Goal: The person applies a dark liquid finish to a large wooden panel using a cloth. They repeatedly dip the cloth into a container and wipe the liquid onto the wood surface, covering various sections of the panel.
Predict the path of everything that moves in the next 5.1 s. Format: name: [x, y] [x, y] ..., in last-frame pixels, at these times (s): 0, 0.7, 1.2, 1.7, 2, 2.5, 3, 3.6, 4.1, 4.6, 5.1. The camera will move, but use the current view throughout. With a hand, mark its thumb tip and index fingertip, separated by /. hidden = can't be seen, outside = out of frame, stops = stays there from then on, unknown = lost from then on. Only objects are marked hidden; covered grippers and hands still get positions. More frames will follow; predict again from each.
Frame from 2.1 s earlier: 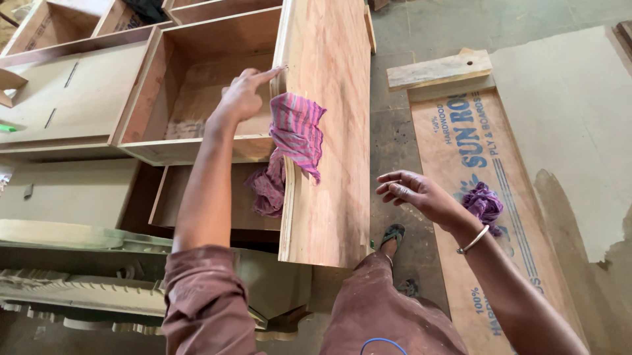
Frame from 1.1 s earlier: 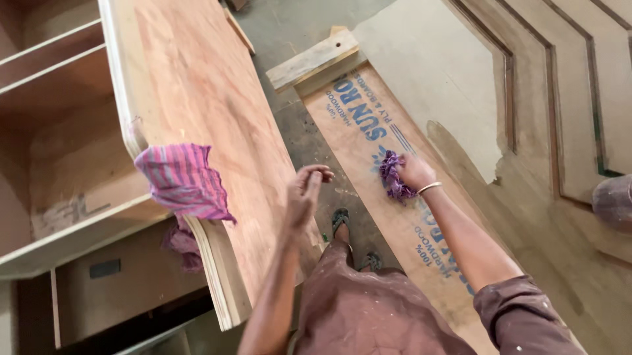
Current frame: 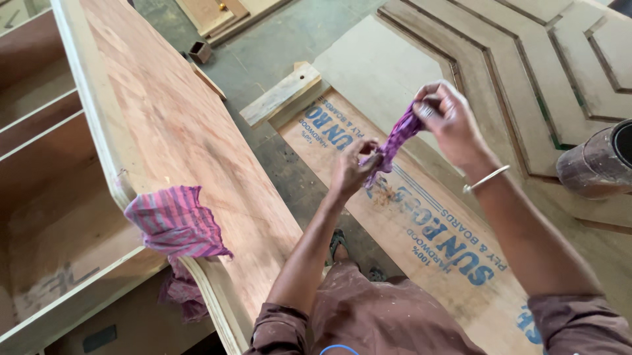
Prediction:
torn purple striped cloth: [397, 138] [401, 133] [420, 76] [358, 149] [352, 117] [334, 128] [403, 156] [422, 155] [431, 146] [426, 145] [417, 139]
left hand: [379, 158]/[374, 138] [349, 119]/[356, 117] outside/[338, 21] outside/[344, 8] outside [187, 24]/[188, 10] [253, 96]/[245, 90] [397, 141]/[395, 130] [382, 130]/[382, 128] [366, 123]/[367, 101] [312, 114]/[313, 108]
right hand: [412, 110]/[413, 104] [492, 79]/[484, 69] [617, 2]/outside [364, 197]/[396, 148] [355, 171]/[361, 164] [416, 119]/[410, 122] [446, 85]/[443, 91] [426, 97]/[418, 99] [451, 105]/[443, 87] [450, 97]/[447, 94] [480, 95]/[476, 90]

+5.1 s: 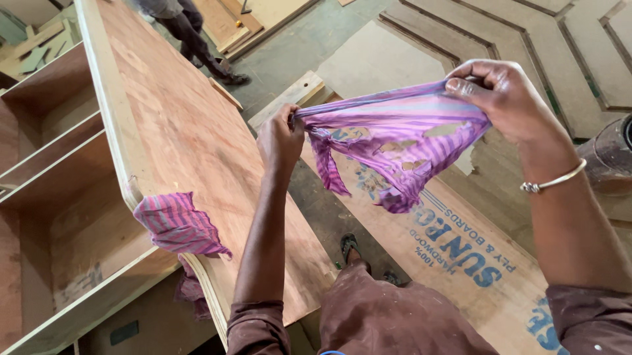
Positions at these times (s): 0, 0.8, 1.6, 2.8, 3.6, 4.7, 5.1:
torn purple striped cloth: [397, 138] [394, 159] [379, 171] [370, 197] [380, 212] [386, 207] [379, 201]
left hand: [300, 119]/[301, 114] [350, 122]/[365, 121] [337, 131]/[345, 137] [335, 177]/[377, 184] [331, 182]/[357, 188] [357, 192]/[363, 193] [344, 186]/[351, 190]
right hand: [453, 93]/[450, 88] [407, 148]/[415, 130] [398, 129]/[395, 130] [378, 169]/[366, 141] [405, 189]/[390, 189] [401, 187]/[391, 189] [383, 188]/[377, 183]

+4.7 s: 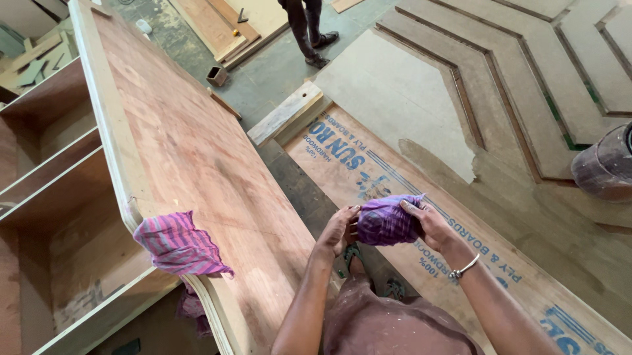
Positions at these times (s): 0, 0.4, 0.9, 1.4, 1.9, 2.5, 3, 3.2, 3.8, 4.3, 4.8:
torn purple striped cloth: [388, 221] [381, 216] [404, 217] [400, 206] [395, 202] [404, 143] [409, 184] [408, 213] [393, 223] [398, 226] [397, 226]
left hand: [358, 206]/[365, 207] [346, 201]/[352, 204] [387, 206]/[386, 186] [393, 200]/[392, 186] [374, 184]/[373, 190] [360, 195]/[361, 194] [351, 172]/[391, 177] [387, 197]/[403, 191] [350, 200]/[371, 212] [377, 206]/[386, 204] [371, 204]/[381, 208]
right hand: [403, 201]/[393, 203] [385, 202]/[378, 197] [409, 209]/[408, 211] [403, 185]/[400, 180] [406, 162]/[403, 162] [403, 80]/[396, 74] [454, 128]/[444, 126] [456, 193]/[445, 199] [421, 192]/[404, 200] [443, 201]/[404, 212] [417, 208]/[405, 214]

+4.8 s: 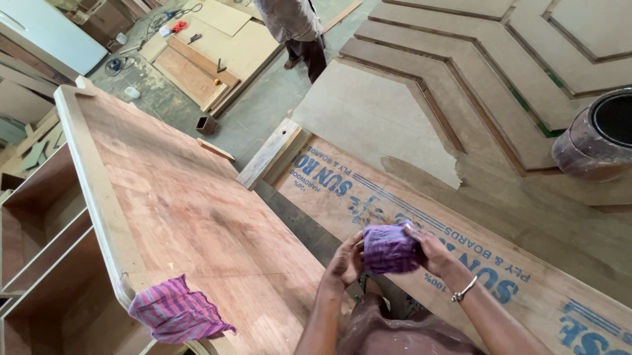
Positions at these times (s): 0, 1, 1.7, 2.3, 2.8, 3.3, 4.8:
torn purple striped cloth: [391, 248] [395, 240] [389, 218] [374, 209] [363, 190] [365, 185] [586, 116]
left hand: [360, 233]/[372, 233] [374, 231]/[371, 231] [379, 222]/[375, 209] [371, 199]/[369, 192] [356, 181]/[358, 176] [362, 175]/[363, 169] [446, 164]/[457, 172]
right hand: [407, 227]/[398, 234] [397, 228]/[396, 211] [403, 211]/[398, 197] [382, 202]/[374, 200] [374, 182]/[377, 173] [372, 176]/[363, 179] [595, 116]/[599, 109]

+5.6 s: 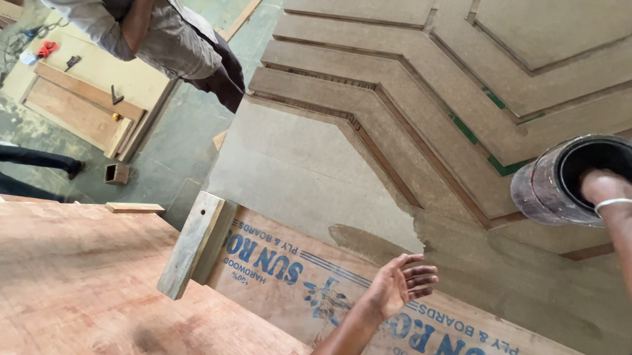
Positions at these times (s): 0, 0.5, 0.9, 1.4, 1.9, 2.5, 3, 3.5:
torn purple striped cloth: hidden hidden [616, 182] [625, 184] [616, 178] [438, 238] [391, 215] [347, 186]
left hand: [403, 253]/[422, 258] [413, 271]/[427, 272] [414, 273]/[426, 273] [412, 279]/[425, 278] [381, 282]/[393, 280] [379, 279]/[373, 260] [283, 213]/[285, 208] [271, 161]/[271, 147]
right hand: [582, 189]/[586, 183] [598, 202]/[588, 189] [610, 204]/[608, 169] [623, 176]/[614, 164] [602, 167]/[605, 166] [441, 247]/[439, 226] [384, 213]/[401, 205] [347, 198]/[348, 177]

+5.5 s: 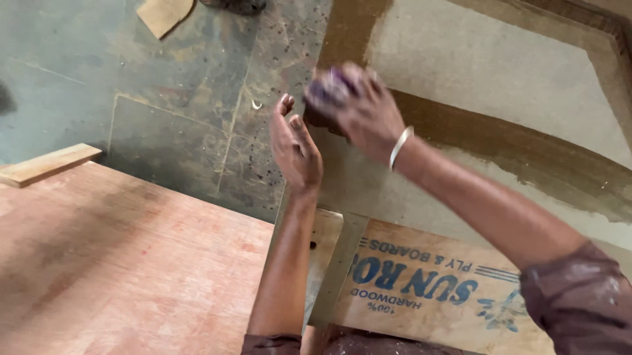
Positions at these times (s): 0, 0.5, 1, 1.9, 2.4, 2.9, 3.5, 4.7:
torn purple striped cloth: [328, 91] [411, 75] [479, 107] [420, 33] [630, 95] outside outside hidden
left hand: [293, 120]/[286, 98] [349, 102]/[323, 74] [342, 105]/[322, 70] [364, 106]/[341, 68] [357, 107]/[343, 70] [357, 106]/[344, 68] [371, 103]/[356, 73] outside
right hand: [347, 111]/[308, 93] [420, 105]/[399, 77] [472, 138]/[480, 98] [415, 70]/[412, 27] [601, 119]/outside [379, 4]/outside [619, 215]/outside unknown

